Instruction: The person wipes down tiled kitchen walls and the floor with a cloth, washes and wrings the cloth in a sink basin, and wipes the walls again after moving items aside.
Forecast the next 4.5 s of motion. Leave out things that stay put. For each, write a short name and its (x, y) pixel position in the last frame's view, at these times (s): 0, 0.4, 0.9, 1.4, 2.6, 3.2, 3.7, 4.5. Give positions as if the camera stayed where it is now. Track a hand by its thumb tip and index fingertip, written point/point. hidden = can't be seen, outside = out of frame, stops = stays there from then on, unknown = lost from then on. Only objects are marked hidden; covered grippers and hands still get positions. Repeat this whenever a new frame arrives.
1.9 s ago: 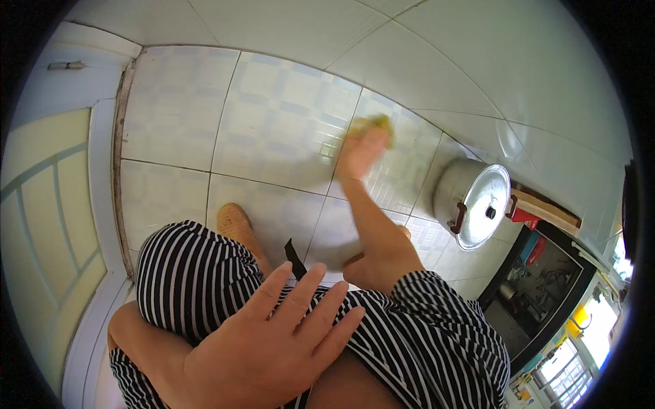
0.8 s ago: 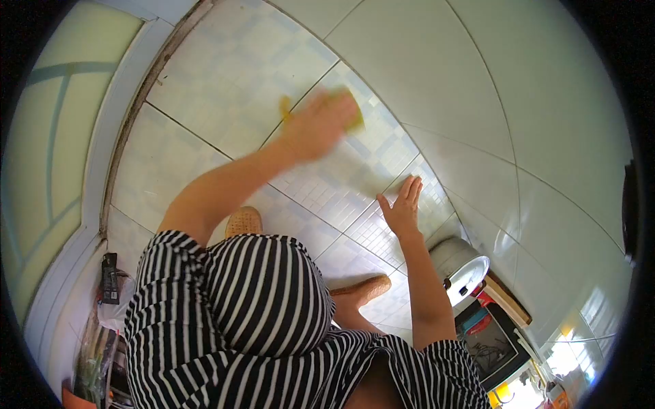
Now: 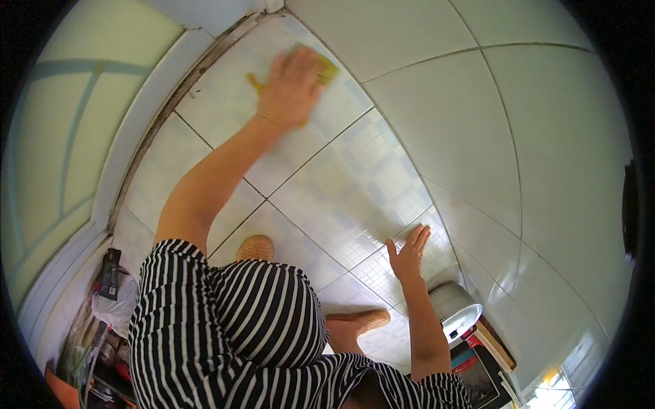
yellow-green cleaning cloth: (311, 72) (317, 87) (290, 32) (206, 104) (291, 37) (284, 52) (289, 85) (283, 93)
left hand: (322, 94)/(324, 71) (322, 114)/(326, 87) (304, 40)/(290, 13) (220, 113)/(200, 90) (303, 49)/(295, 22) (298, 63)/(289, 35) (300, 53)/(289, 30) (288, 55)/(287, 39)

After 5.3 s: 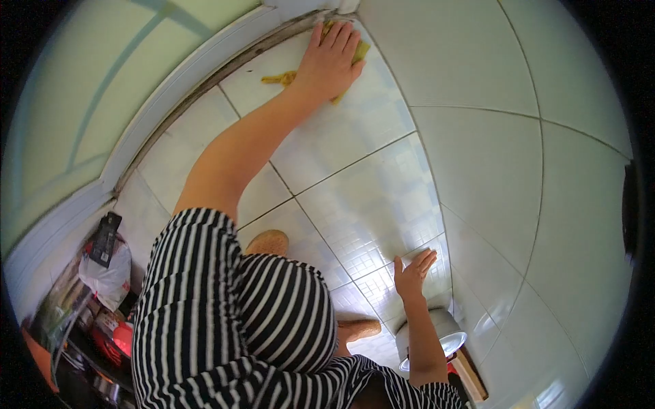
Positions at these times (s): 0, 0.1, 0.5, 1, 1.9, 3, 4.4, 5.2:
yellow-green cleaning cloth: (346, 55) (336, 50) (187, 157) (185, 157) (151, 200) (198, 236) (188, 236) (122, 229)
left hand: (362, 62)/(359, 33) (349, 58)/(341, 29) (196, 151)/(175, 136) (190, 160)/(176, 140) (141, 195)/(126, 196) (190, 242)/(183, 225) (193, 254)/(181, 234) (107, 226)/(100, 218)
right hand: (396, 259)/(430, 251) (397, 260)/(430, 251) (398, 259)/(430, 250) (398, 257)/(431, 248) (402, 254)/(433, 246) (400, 250)/(433, 244) (393, 246)/(423, 239) unknown

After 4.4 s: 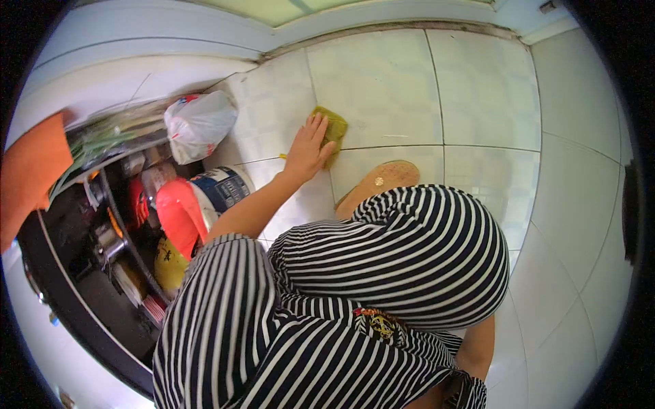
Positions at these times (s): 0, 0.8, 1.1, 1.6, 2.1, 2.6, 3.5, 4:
yellow-green cleaning cloth: (327, 131) (244, 100) (307, 125) (310, 202) (358, 122) (403, 131) (369, 95) (361, 48)
left hand: (330, 146)/(330, 122) (232, 87)/(229, 76) (297, 125)/(311, 108) (301, 190)/(288, 182) (354, 114)/(346, 102) (398, 132)/(411, 123) (360, 85)/(375, 89) (356, 115)/(350, 114)

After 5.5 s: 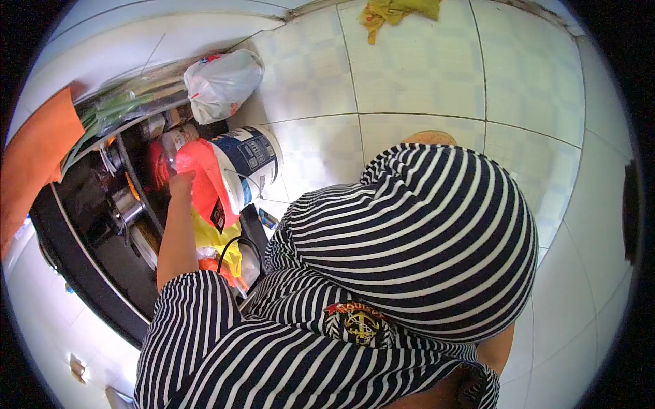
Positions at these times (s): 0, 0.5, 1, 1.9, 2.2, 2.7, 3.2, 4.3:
yellow-green cleaning cloth: (397, 11) (397, 11) (372, 45) (523, 145) (503, 285) (487, 269) (448, 285) (439, 296)
large metal pot with lid: hidden hidden hidden (458, 345) (458, 345) (458, 345) (458, 345) (482, 326)
left hand: (193, 175)/(191, 174) (268, 55)/(272, 39) (404, 74)/(408, 51) (528, 135)/(540, 117) (521, 142)/(536, 134) (526, 171)/(540, 176) (483, 333)/(484, 329) (482, 328)/(487, 326)
right hand: (507, 240)/(527, 253) (506, 241)/(528, 254) (505, 242)/(527, 256) (522, 163)/(541, 158) (499, 285)/(507, 296) (477, 277)/(493, 285) (430, 297)/(451, 299) (424, 312)/(437, 320)

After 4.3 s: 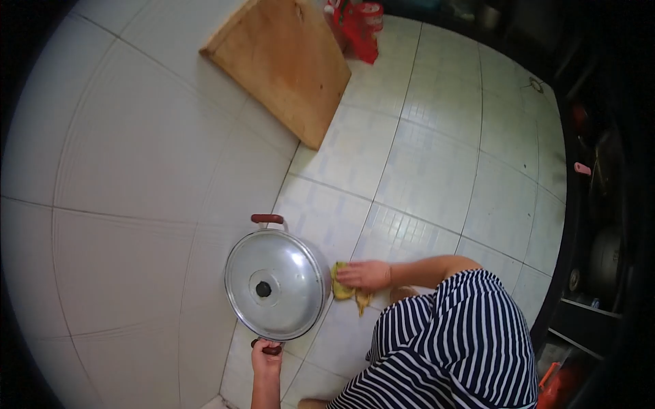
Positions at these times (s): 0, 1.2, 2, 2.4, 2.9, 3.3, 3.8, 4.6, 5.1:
yellow-green cleaning cloth: (346, 282) (308, 175) (316, 300) (341, 205) (311, 206) (328, 313) (328, 309) (299, 278) (311, 236)
large metal pot with lid: (276, 283) (260, 335) stops
left hand: (267, 342)/(262, 344) (254, 395)/(250, 394) (305, 377)/(300, 363) (302, 385)/(297, 372) (303, 387)/(298, 374) (306, 388)/(302, 374) (304, 391)/(300, 378) (303, 397)/(297, 384) (301, 396)/(294, 381)
right hand: (360, 287)/(340, 282) (307, 183)/(306, 170) (325, 303)/(314, 305) (347, 214)/(340, 201) (308, 208)/(303, 196) (338, 309)/(331, 315) (343, 311)/(331, 314) (312, 284)/(299, 283) (323, 243)/(312, 234)

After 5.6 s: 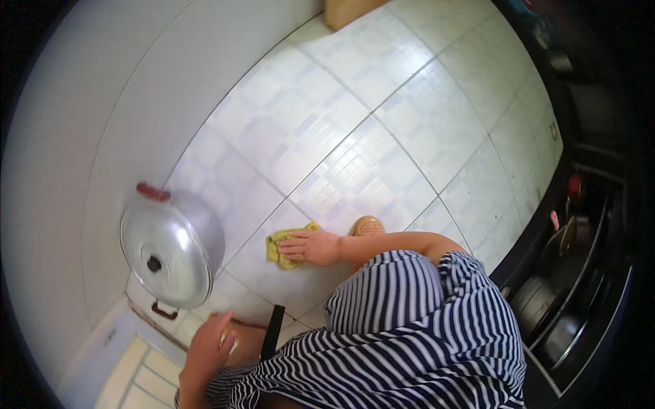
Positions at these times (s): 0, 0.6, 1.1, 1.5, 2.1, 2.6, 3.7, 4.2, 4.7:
yellow-green cleaning cloth: (289, 246) (383, 39) (387, 38) (383, 42) (373, 49) (410, 6) hidden (448, 53) (493, 38)
left hand: (234, 335)/(230, 312) (230, 272)/(231, 245) (123, 336)/(113, 290) (195, 109)/(221, 95) (448, 6)/(456, 13) outside unknown
right hand: (302, 259)/(283, 254) (380, 54)/(381, 37) (381, 54)/(381, 36) (382, 50)/(377, 34) (361, 67)/(363, 49) (407, 18)/(401, 5) unknown

